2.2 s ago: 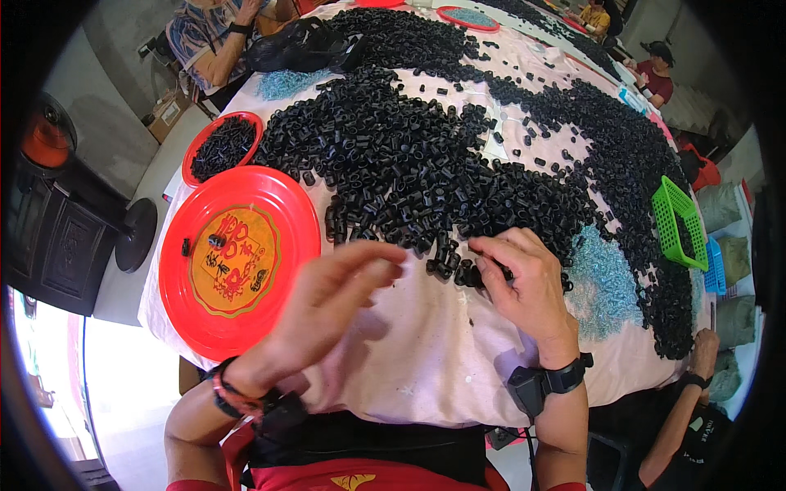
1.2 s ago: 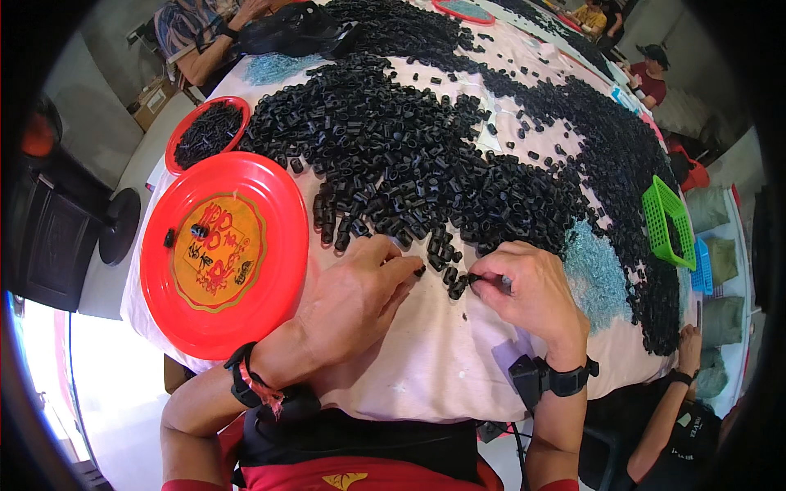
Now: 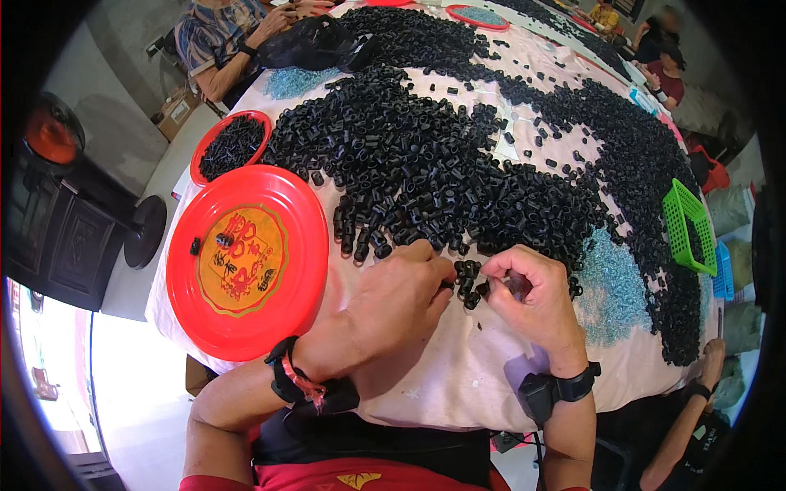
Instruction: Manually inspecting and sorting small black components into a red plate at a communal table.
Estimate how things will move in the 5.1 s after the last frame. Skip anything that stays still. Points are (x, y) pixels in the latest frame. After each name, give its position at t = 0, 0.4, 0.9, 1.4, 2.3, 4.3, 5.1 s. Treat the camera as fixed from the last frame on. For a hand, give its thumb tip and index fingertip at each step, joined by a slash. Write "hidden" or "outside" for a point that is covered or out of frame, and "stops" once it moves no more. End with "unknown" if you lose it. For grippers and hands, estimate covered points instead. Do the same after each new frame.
small black plastic cap: (446, 285) (443, 280) (444, 281) (445, 277) (441, 273) (445, 286) (443, 263)
left hand: (446, 291)/(444, 278) (444, 287)/(448, 270) (446, 285)/(461, 274) (448, 286)/(453, 276) (441, 278)/(449, 270) (444, 297)/(452, 298) (443, 271)/(452, 273)
right hand: (497, 284)/(491, 271) (486, 289)/(480, 279) (474, 282)/(464, 271) (465, 278)/(455, 265) (469, 267)/(460, 254) (460, 293)/(458, 283) (443, 298)/(440, 247)

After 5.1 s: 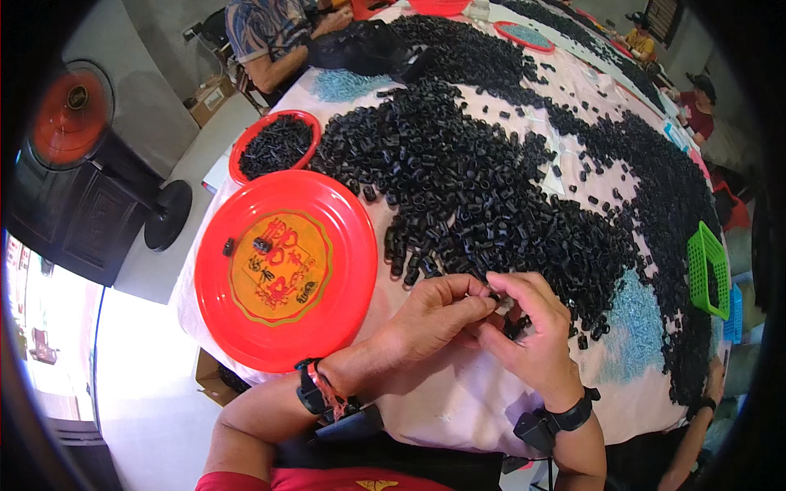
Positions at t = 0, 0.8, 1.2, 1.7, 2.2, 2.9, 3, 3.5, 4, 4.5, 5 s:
small black plastic cap: (495, 298) (495, 310) (498, 308) (495, 310) (493, 309) (324, 245) (276, 249) (223, 274) stops
left hand: (489, 302)/(495, 304) (485, 308)/(505, 326) (487, 309)/(505, 327) (488, 303)/(509, 324) (481, 300)/(506, 320) (302, 241)/(339, 256) (257, 237)/(293, 249) (450, 376)/(459, 309) (409, 370)/(423, 321) (468, 360)/(490, 319) (468, 326)/(483, 299)
right hand: (484, 327)/(489, 279) (486, 324)/(489, 292) (486, 325)/(491, 292) (485, 329)/(486, 286) (483, 324)/(489, 288) (534, 281)/(539, 292) (524, 285)/(529, 295) (533, 291)/(530, 285) (539, 287)/(537, 281) (586, 309)/(581, 300) (575, 317)/(575, 307)

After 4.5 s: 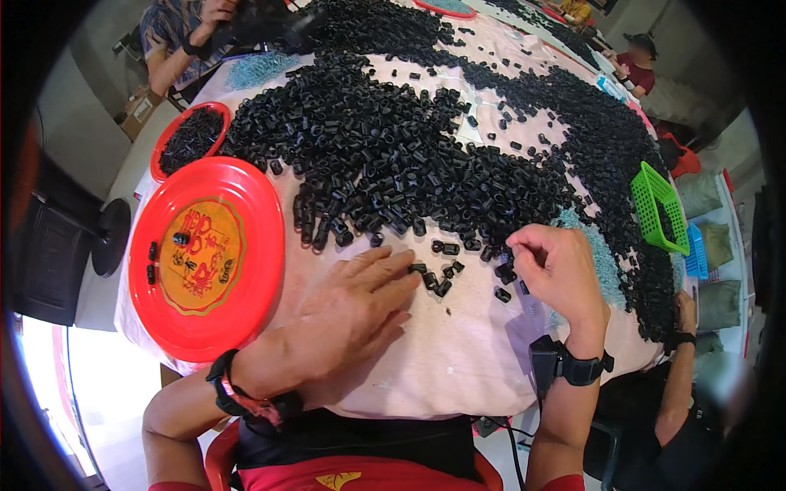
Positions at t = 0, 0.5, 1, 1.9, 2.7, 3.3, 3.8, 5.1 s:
small black plastic cap: hidden (409, 260) (391, 266) (389, 265) (397, 249) (409, 251) (395, 240) (403, 251)
left hand: (400, 320)/(415, 274) (391, 284)/(402, 254) (391, 279)/(395, 254) (391, 281)/(397, 252) (385, 247)/(405, 239) (395, 252)/(415, 251) (380, 242)/(403, 234) (399, 253)/(407, 245)
right hand: (522, 251)/(515, 243) (512, 262)/(510, 251) (495, 258)/(492, 246) (534, 306)/(534, 302) (423, 237)/(415, 228) (422, 247)/(412, 236) (422, 250)/(415, 238) (426, 250)/(419, 233)

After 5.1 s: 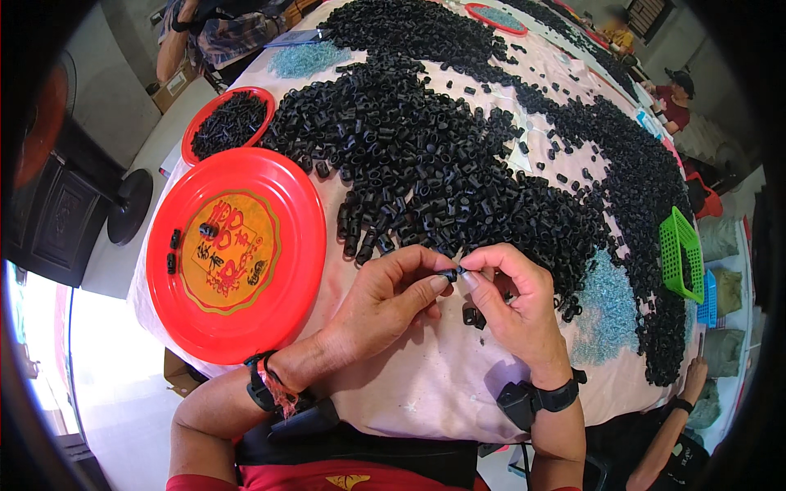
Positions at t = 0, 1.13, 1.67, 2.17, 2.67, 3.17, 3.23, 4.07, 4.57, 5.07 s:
small black plastic cap: (448, 276) (447, 298) (447, 274) (453, 278) (459, 283) (447, 289) (426, 285) (195, 234) stops
left hand: (445, 279)/(452, 271) (442, 307)/(441, 304) (446, 272)/(447, 280) (451, 264)/(458, 277) (444, 275)/(460, 299) (437, 280)/(453, 301) (417, 271)/(436, 290) (417, 367)/(421, 315) (355, 384)/(345, 298) (367, 345)/(373, 315)
right hand: (470, 278)/(466, 261) (461, 301)/(462, 294) (452, 296)/(448, 256) (444, 290)/(450, 248) (452, 294)/(456, 258) (446, 292)/(452, 254) (459, 279)/(469, 244) (555, 275)/(552, 266) (571, 327)/(573, 323) (557, 303)/(553, 292)

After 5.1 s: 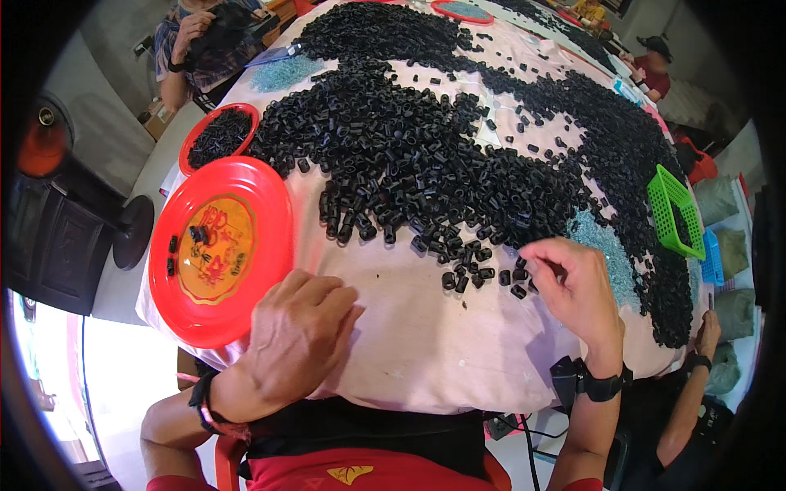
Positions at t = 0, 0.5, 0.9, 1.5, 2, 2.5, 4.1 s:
small black plastic cap: hidden hidden hidden (432, 248) (432, 252) (435, 255) (421, 236)
left hand: (352, 318)/(354, 288) (416, 259)/(419, 242) (419, 248)/(427, 240) (414, 240)/(432, 240) (414, 247)/(435, 248) (418, 250)/(436, 248) (410, 238)/(425, 227)
right hand: (536, 263)/(530, 252) (456, 229)/(453, 222) (458, 235)/(454, 224) (449, 252)/(440, 237) (447, 255)/(443, 243) (448, 254)/(447, 245) (450, 255)/(452, 246)

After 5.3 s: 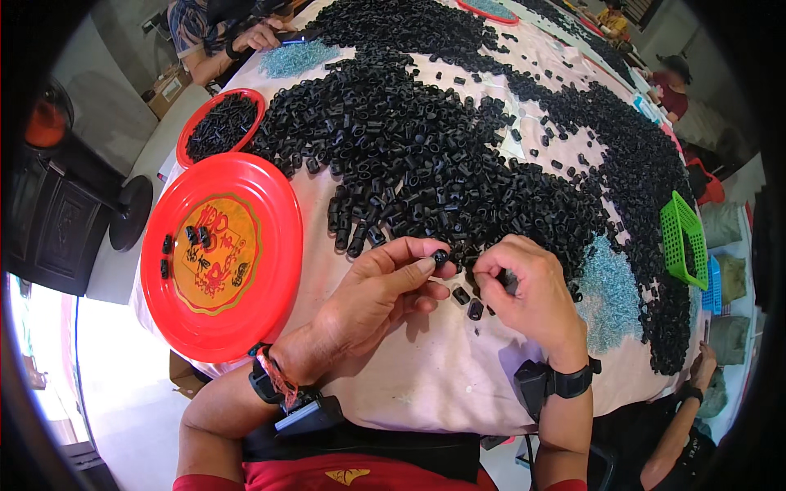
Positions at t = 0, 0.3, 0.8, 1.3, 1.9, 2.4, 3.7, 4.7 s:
small black plastic cap: (440, 258) (439, 254) (442, 260) (450, 266) (453, 275) (443, 268) (463, 262) (455, 270)
left hand: (427, 257)/(442, 249) (428, 255)/(442, 247) (432, 261)/(445, 254) (443, 267)/(456, 263) (449, 279)/(454, 272) (435, 276)/(439, 269) (459, 258)/(462, 262) (445, 271)/(465, 298)
right hand: (484, 279)/(484, 271) (473, 265)/(466, 247) (473, 268)/(473, 255) (469, 270)/(462, 250) (467, 276)/(467, 266) (459, 271)/(457, 263) (457, 282)/(462, 248) (457, 285)/(456, 254)

